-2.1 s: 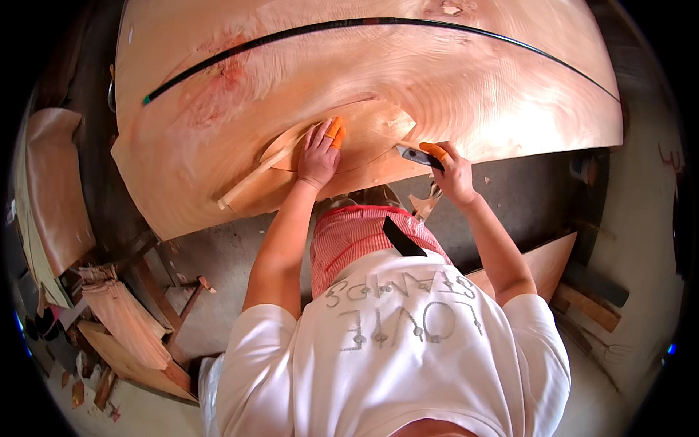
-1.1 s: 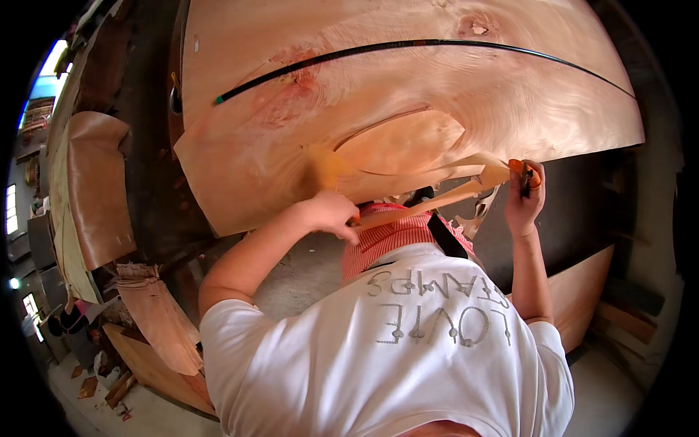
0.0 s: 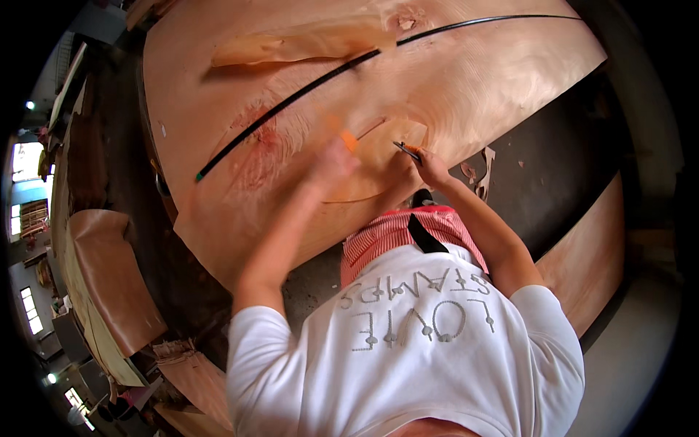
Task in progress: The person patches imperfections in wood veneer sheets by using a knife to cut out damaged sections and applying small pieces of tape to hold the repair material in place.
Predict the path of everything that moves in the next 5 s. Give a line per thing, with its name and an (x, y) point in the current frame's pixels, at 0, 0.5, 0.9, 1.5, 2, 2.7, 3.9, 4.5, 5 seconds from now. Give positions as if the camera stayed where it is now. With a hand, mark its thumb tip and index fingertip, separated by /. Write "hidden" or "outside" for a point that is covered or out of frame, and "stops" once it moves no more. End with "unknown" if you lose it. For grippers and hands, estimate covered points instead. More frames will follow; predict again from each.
black utility knife: (408, 152) (500, 89) hidden (576, 27) hidden hidden (580, 83) (523, 133) (464, 141)
large oval veneer patch: (374, 162) (361, 159) (347, 161) (344, 165) (346, 168) (348, 168) (358, 166) stops
white tape strip: hidden hidden hidden hidden hidden hidden (553, 133) (518, 165) (453, 149)
left hand: (355, 158)/(348, 149) (386, 194)/(376, 168) (375, 194)/(359, 172) (372, 188)/(354, 175) (368, 190)/(354, 176) (373, 194)/(358, 177) (420, 163)/(407, 141) stops
right hand: (411, 157)/(409, 151) (491, 98)/(485, 83) unknown

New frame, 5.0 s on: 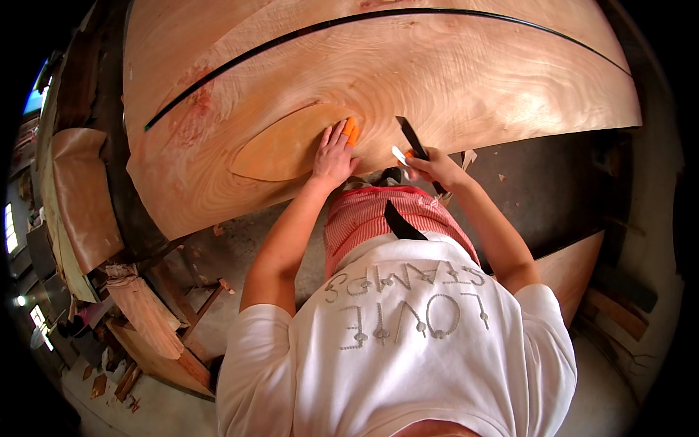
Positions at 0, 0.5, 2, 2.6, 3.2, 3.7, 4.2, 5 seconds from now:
black utility knife: (418, 151) (402, 141) (434, 131) (347, 108) (359, 103) (384, 140) (350, 162) (321, 171)
large oval veneer patch: (293, 143) (292, 145) (289, 146) (281, 149) (291, 143) (290, 147) (289, 144) (278, 153)
white tape strip: (400, 156) (385, 145) (421, 136) (325, 103) (376, 126) (385, 163) (352, 190) (310, 177)
left hand: (360, 158)/(353, 133) (360, 158)/(354, 131) (364, 153)/(361, 126) (326, 138)/(321, 117) (333, 133)/(327, 118) (270, 186)/(256, 179) (268, 163)/(253, 157) (171, 235)/(157, 239)
right hand: (408, 160)/(404, 164) (392, 149)/(390, 157) (425, 137)/(424, 144) (331, 111)/(337, 119) (360, 117)/(365, 121) (376, 147)/(374, 152) (341, 169)/(338, 174) (315, 179)/(314, 185)

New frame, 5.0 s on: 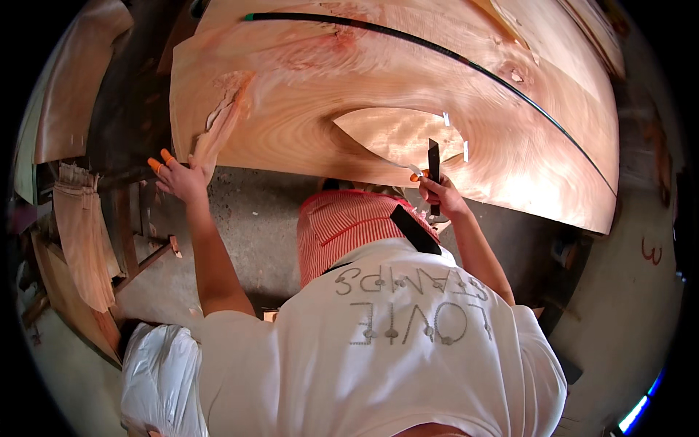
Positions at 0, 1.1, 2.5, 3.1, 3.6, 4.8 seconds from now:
black utility knife: (434, 173) (366, 112) (358, 116) (354, 121) (410, 165) (444, 168)
white tape strip: (418, 173) (351, 128) (352, 134) (373, 145) (397, 166) (436, 172)
left hand: (195, 151)/(175, 146) (350, 155)/(345, 131) (349, 148)/(341, 126) (351, 156)/(340, 127) (374, 174)/(374, 150) (426, 196)/(432, 170)
right hand: (424, 177)/(417, 181) (348, 112)/(355, 122) (345, 122)/(350, 129) (356, 133)/(364, 136) (399, 168)/(397, 175) (437, 176)/(437, 177)

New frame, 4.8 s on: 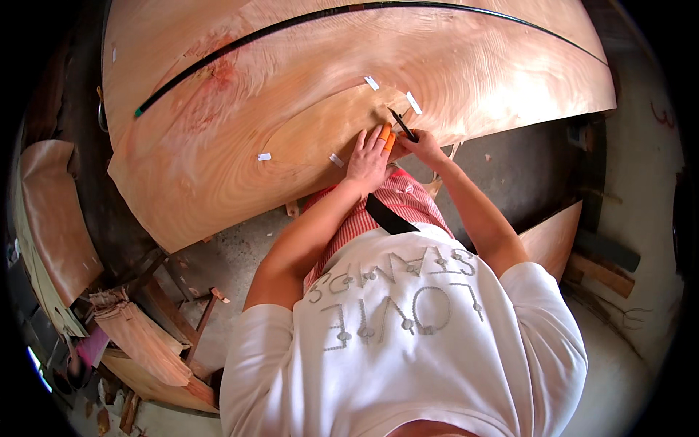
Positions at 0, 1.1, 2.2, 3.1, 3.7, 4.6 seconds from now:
black utility knife: (404, 127) (333, 83) (504, 127) (539, 89) (545, 112) (529, 72)
white tape strip: (398, 135) (328, 95) hidden hidden hidden hidden
large knotted veneer sheet: (360, 71) (360, 71) (360, 71) (464, 51) (459, 55) (415, 59)
left hand: (395, 169)/(388, 140) (316, 111)/(317, 100) (340, 108)/(333, 88) (426, 115)/(423, 83) (424, 124)/(422, 98) (440, 110)/(417, 87)
right hand: (399, 140)/(402, 139) (333, 99)/(342, 90) (512, 139)/(511, 125) (545, 102)/(547, 91) (544, 117)/(549, 104) (535, 80)/(535, 64)

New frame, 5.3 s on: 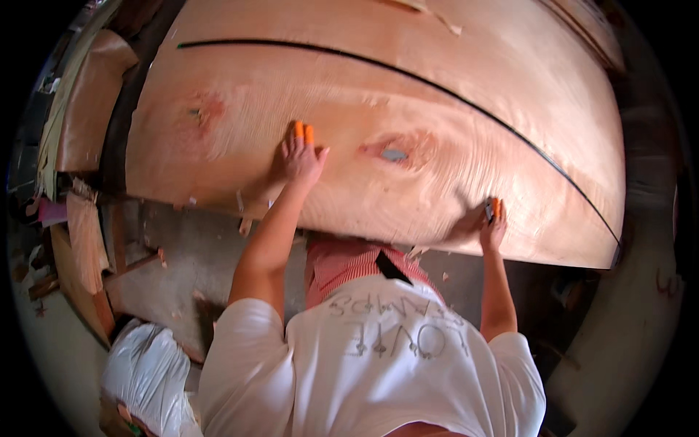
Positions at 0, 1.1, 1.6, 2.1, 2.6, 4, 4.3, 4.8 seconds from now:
black utility knife: (489, 212) (375, 12) (429, 64) (378, 181) (398, 213) (436, 183) (394, 172) (365, 160)
veneer offcut with cutouts: (421, 11) outside (357, 16) (384, 105) (326, 19) (332, 148) (327, 148) (321, 147)
large knotted veneer sheet: (382, 169) (352, 140) (383, 156) stops
left hand: (325, 150)/(307, 129) (301, 108)/(278, 95) (298, 104)/(277, 94) (341, 128)/(367, 144) (257, 16)/(250, 11) (352, 161)/(354, 138) (352, 155)/(349, 134) (350, 150)/(339, 130)
right hand: (490, 219)/(500, 202) (384, 10)/(380, 8) (402, 71)/(397, 68) (358, 180)/(354, 170) (389, 214)/(382, 202) (426, 187)/(434, 187) (397, 187)/(400, 173) (377, 176)/(378, 180)

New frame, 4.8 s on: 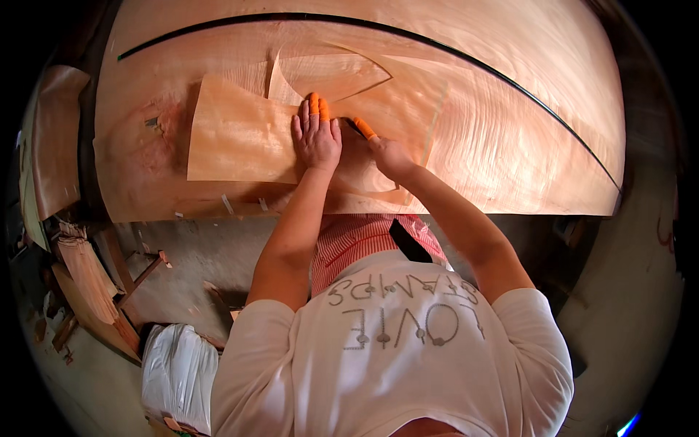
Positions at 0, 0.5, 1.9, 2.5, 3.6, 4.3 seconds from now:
black utility knife: (356, 128) (432, 129) (389, 102) (417, 134) (450, 116) (425, 131)
veneer offcut with cutouts: (306, 131) (307, 128) (310, 127) (316, 127) (323, 126) (298, 122)
left hand: (338, 121)/(321, 101) (354, 124)/(322, 101) (370, 126)/(370, 105) (369, 126)/(369, 104) (367, 126)/(368, 104) (324, 152)/(320, 125)
right hand: (373, 145)/(375, 148) (454, 129)/(421, 127) (415, 111)/(402, 102) (427, 153)/(430, 146) (435, 125)/(437, 124) (426, 121)/(409, 118)

